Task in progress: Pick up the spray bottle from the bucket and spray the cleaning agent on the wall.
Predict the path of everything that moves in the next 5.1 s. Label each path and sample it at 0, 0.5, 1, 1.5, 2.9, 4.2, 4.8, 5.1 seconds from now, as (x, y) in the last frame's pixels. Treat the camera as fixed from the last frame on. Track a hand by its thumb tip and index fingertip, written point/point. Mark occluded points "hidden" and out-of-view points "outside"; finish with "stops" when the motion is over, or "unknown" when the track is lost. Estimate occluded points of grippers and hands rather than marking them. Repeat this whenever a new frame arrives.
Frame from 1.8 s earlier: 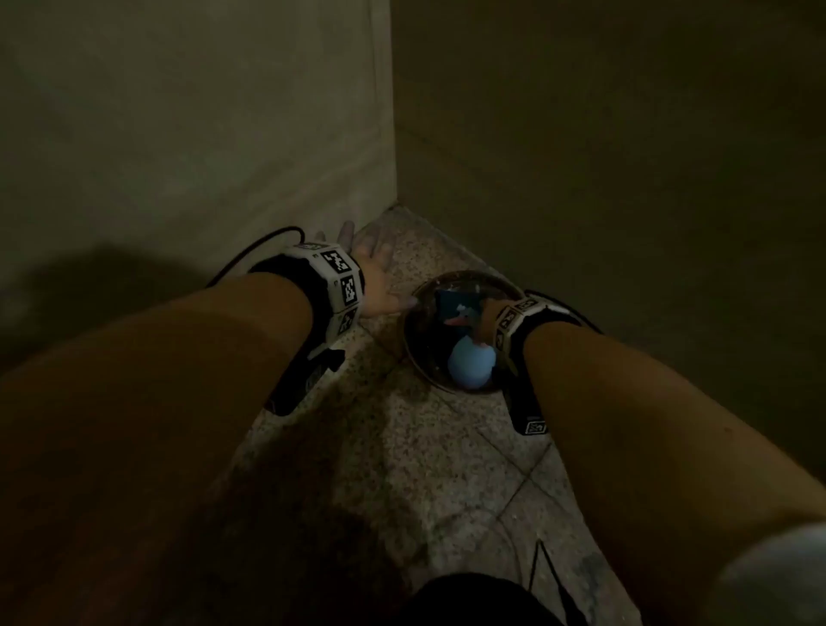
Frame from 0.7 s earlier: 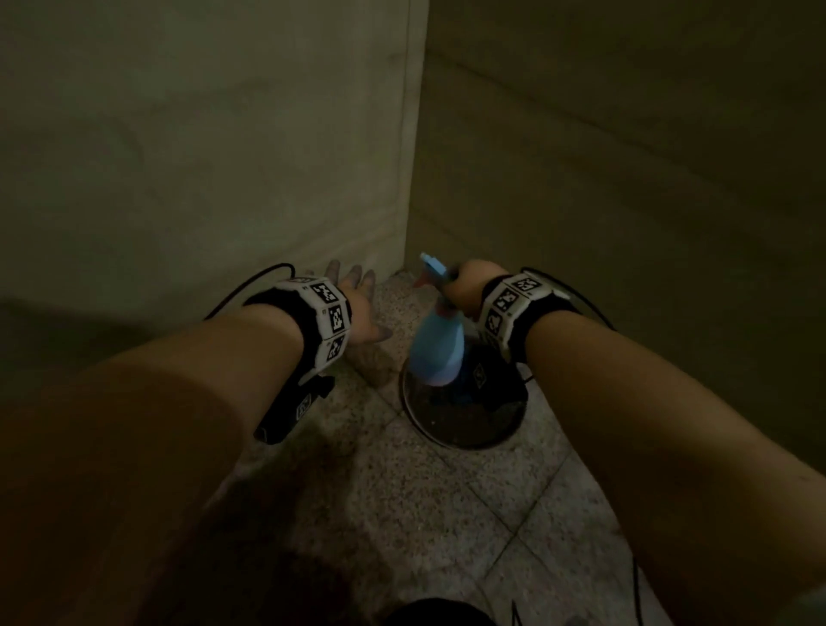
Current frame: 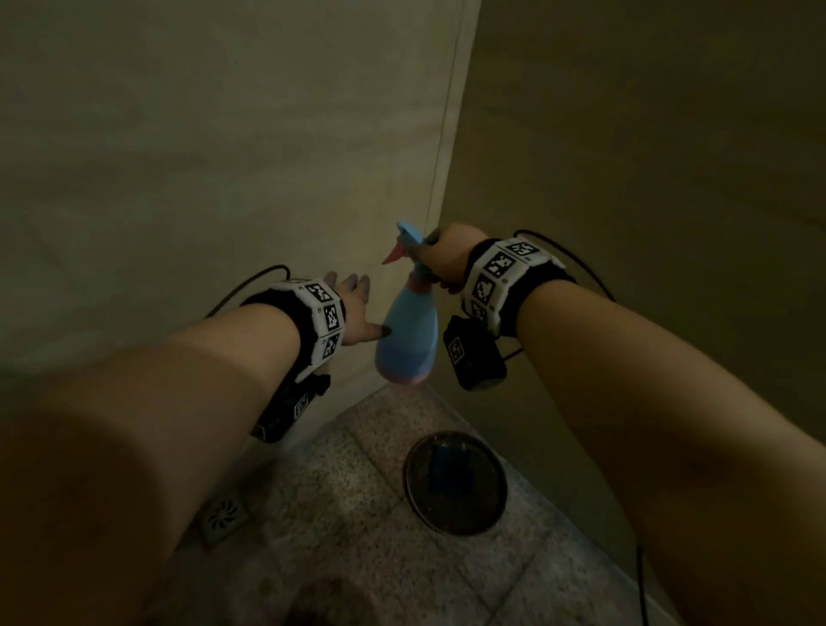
blue spray bottle with pink trigger: (410, 318) (391, 0) hidden hidden hidden hidden hidden hidden
left hand: (389, 328)/(364, 275) (372, 73)/(298, 39) unknown
right hand: (419, 249)/(424, 268) outside unknown

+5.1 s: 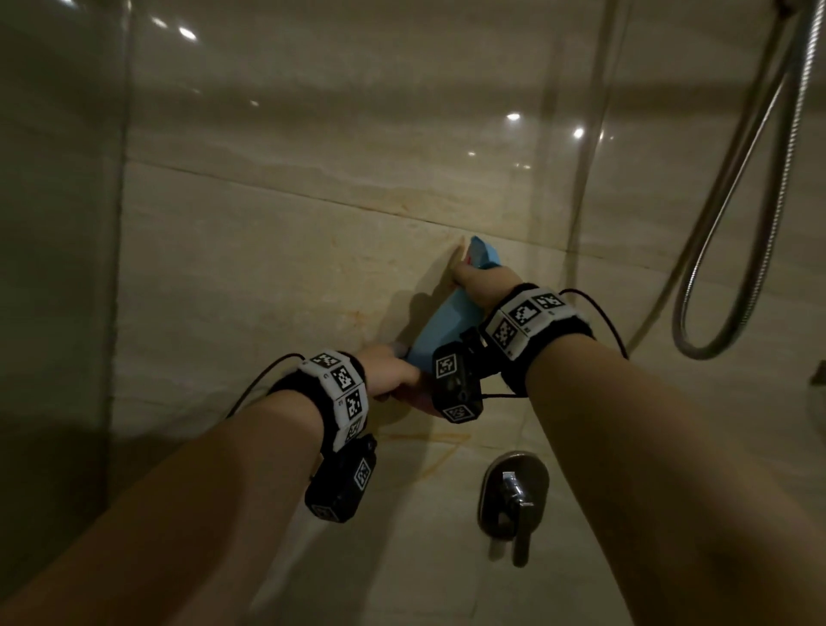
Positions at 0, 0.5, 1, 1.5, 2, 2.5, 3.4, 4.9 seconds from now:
blue spray bottle with pink trigger: (449, 323) (453, 393) (442, 436) (473, 481) (461, 514) (419, 549) (307, 549) (390, 564)
left hand: (420, 383)/(420, 368) (422, 457)/(427, 436) (406, 497)/(413, 468) (446, 550)/(448, 518) (425, 583)/(433, 554) outside/(394, 590) outside/(286, 622) outside/(357, 621)
right hand: (452, 268)/(465, 286) (455, 341)/(467, 351) (440, 385)/(455, 394) (469, 432)/(486, 434) (459, 462)/(480, 472) (418, 502)/(429, 508) (305, 494)/(319, 497) (388, 519)/(398, 515)

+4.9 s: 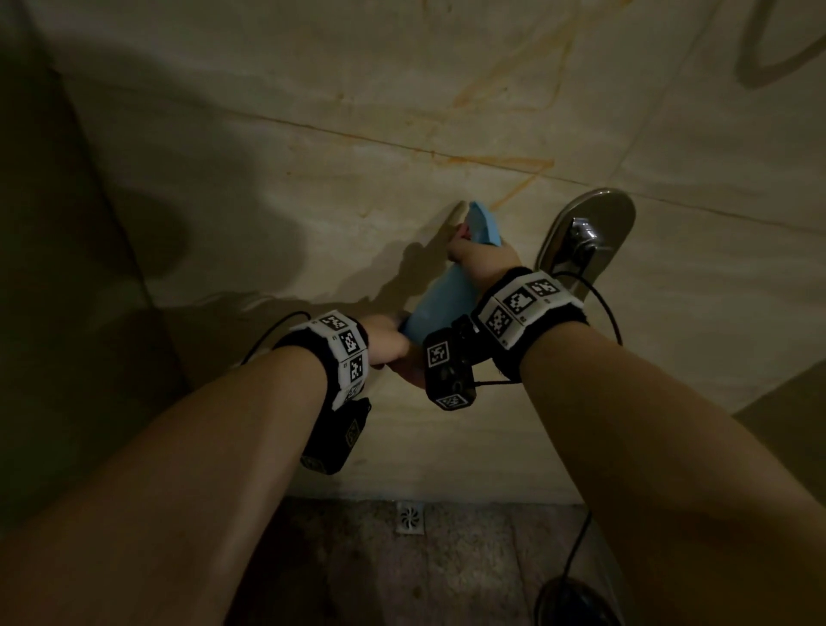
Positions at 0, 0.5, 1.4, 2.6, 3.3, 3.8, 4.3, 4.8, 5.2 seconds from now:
blue spray bottle with pink trigger: (447, 297) (453, 309) (474, 298) (624, 426) (592, 567) (550, 574) (521, 579) (509, 581) (502, 579)
left hand: (406, 354)/(410, 342) (421, 366)/(427, 341) (445, 362)/(438, 314) (612, 457)/(560, 396) (573, 562)/(552, 501) (526, 567)/(517, 520) (507, 579)/(498, 534) (492, 580)/(488, 542) (493, 582)/(490, 545)
right hand: (447, 253)/(457, 250) (453, 255)/(470, 258) (491, 238)/(506, 235) (676, 404)/(679, 395) (625, 561)/(625, 559) (569, 570)/(573, 566) (538, 576)/(539, 573) (520, 577)/(523, 571) (515, 575)/(517, 569)

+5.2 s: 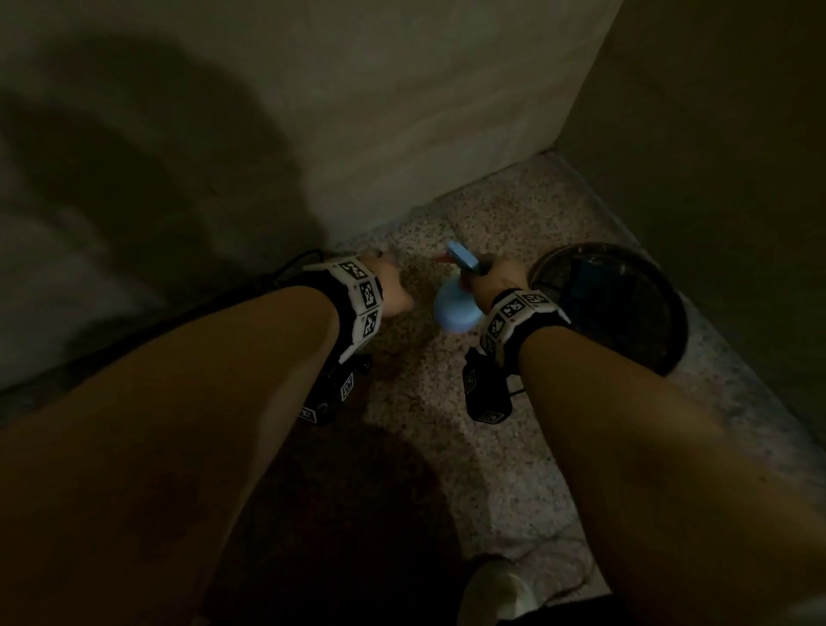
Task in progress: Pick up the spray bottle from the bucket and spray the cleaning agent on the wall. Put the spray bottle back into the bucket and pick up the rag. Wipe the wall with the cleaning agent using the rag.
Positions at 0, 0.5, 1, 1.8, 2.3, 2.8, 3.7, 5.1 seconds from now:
dark teal rag: (599, 288) (599, 288) (599, 288) (599, 299) (680, 251) outside hidden hidden
left hand: (416, 298)/(394, 246) (463, 269)/(442, 214) (565, 282)/(562, 233) (597, 285)/(592, 235) (597, 215)/(590, 149) outside unknown
right hand: (462, 271)/(466, 262) (474, 264)/(479, 265) (594, 329)/(592, 326) (637, 289)/(629, 303) (735, 203)/(725, 199) unknown

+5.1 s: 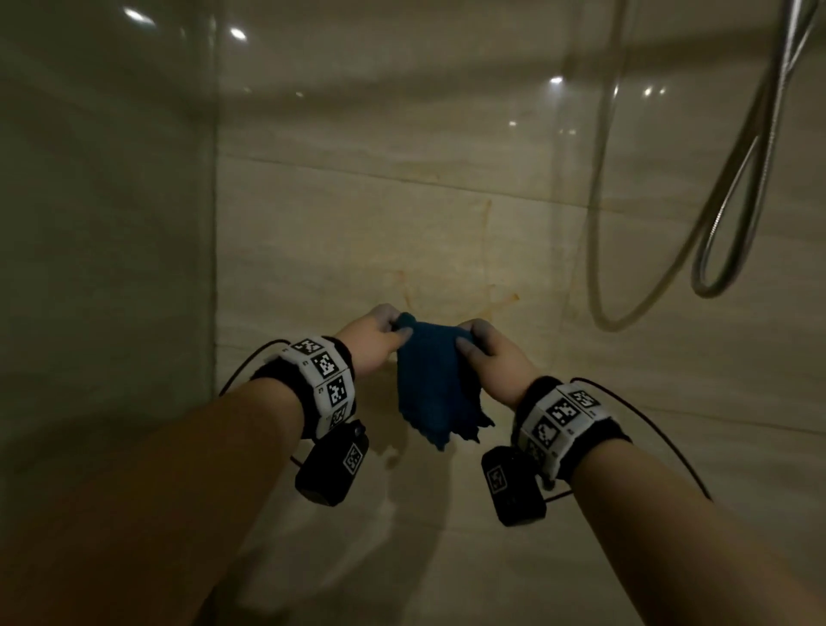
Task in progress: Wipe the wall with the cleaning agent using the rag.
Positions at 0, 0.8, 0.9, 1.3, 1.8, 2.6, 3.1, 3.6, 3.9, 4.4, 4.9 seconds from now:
dark teal rag: (438, 378) (382, 275) (383, 265) (413, 228) (411, 215) (398, 233) (415, 176) (389, 241) (389, 188) (396, 239) (429, 215)
left hand: (409, 326)/(405, 331) (364, 251)/(354, 219) (363, 243)/(353, 212) (356, 242)/(344, 165) (349, 261)/(343, 165) (347, 254)/(345, 149) (347, 253)/(345, 149) (345, 252)/(347, 151) (348, 252)/(340, 155) (341, 236)/(341, 152) (346, 257)/(342, 153)
right hand: (456, 335)/(452, 340) (397, 262)/(398, 247) (394, 257)/(398, 239) (428, 217)/(427, 193) (402, 237)/(399, 195) (377, 249)/(388, 216) (390, 195)/(403, 155) (371, 269)/(369, 223) (360, 216)/(373, 166) (379, 261)/(385, 221) (409, 236)/(423, 198)

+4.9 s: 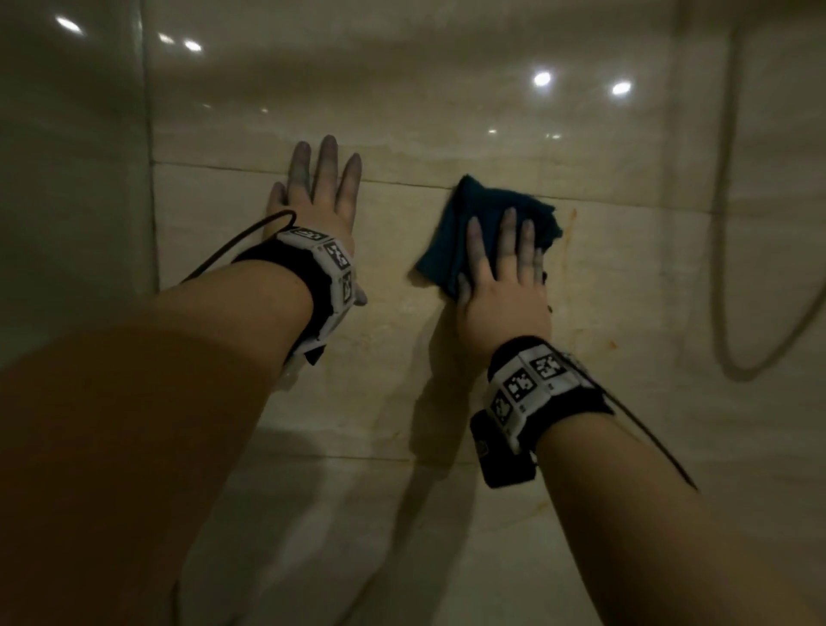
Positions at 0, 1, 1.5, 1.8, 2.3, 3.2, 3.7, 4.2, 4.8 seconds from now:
dark teal rag: (488, 238) (556, 267) (560, 261) (567, 219) (600, 343) (588, 335) (571, 362) (527, 363) (494, 310)
left hand: (363, 305)/(349, 153) (482, 235)/(479, 142) (482, 242)/(474, 148) (479, 243)/(472, 157) (471, 310)/(462, 228) (470, 316)/(458, 234) (442, 355)/(430, 278) (402, 351)/(380, 279) (388, 355)/(370, 282)
right hand: (459, 271)/(476, 213) (528, 300)/(537, 245) (535, 289)/(546, 233) (535, 255)/(549, 198) (572, 374)/(593, 324) (556, 365)/(578, 314) (537, 387)/(560, 338) (497, 393)/(522, 343) (460, 339)/(479, 286)

